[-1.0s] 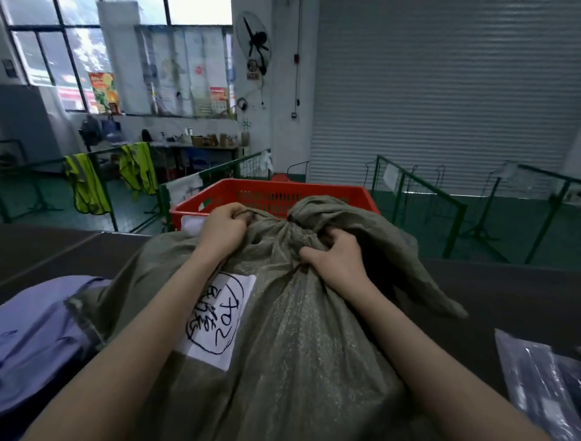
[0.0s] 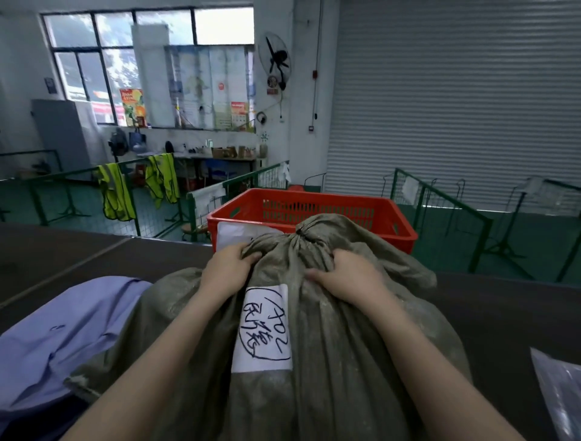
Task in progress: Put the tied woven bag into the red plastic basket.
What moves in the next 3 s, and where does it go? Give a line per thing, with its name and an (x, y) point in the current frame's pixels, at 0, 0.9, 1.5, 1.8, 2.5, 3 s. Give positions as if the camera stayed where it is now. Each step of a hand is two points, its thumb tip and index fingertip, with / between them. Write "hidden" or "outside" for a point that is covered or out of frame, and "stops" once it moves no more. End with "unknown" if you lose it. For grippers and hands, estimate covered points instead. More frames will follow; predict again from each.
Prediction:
tied gray-green woven bag with white label: (281, 341) (236, 195) (272, 119) (299, 127) (310, 192) (311, 218)
left hand: (261, 245)/(261, 245) (209, 15)/(202, 32) outside (285, 34)/(287, 23) (273, 142)/(276, 147) (289, 191)/(288, 198)
right hand: (306, 269)/(329, 263) (317, 42)/(307, 45) (362, 12)/outside (365, 73)/(364, 63) (331, 135)/(323, 122) (336, 198)/(331, 190)

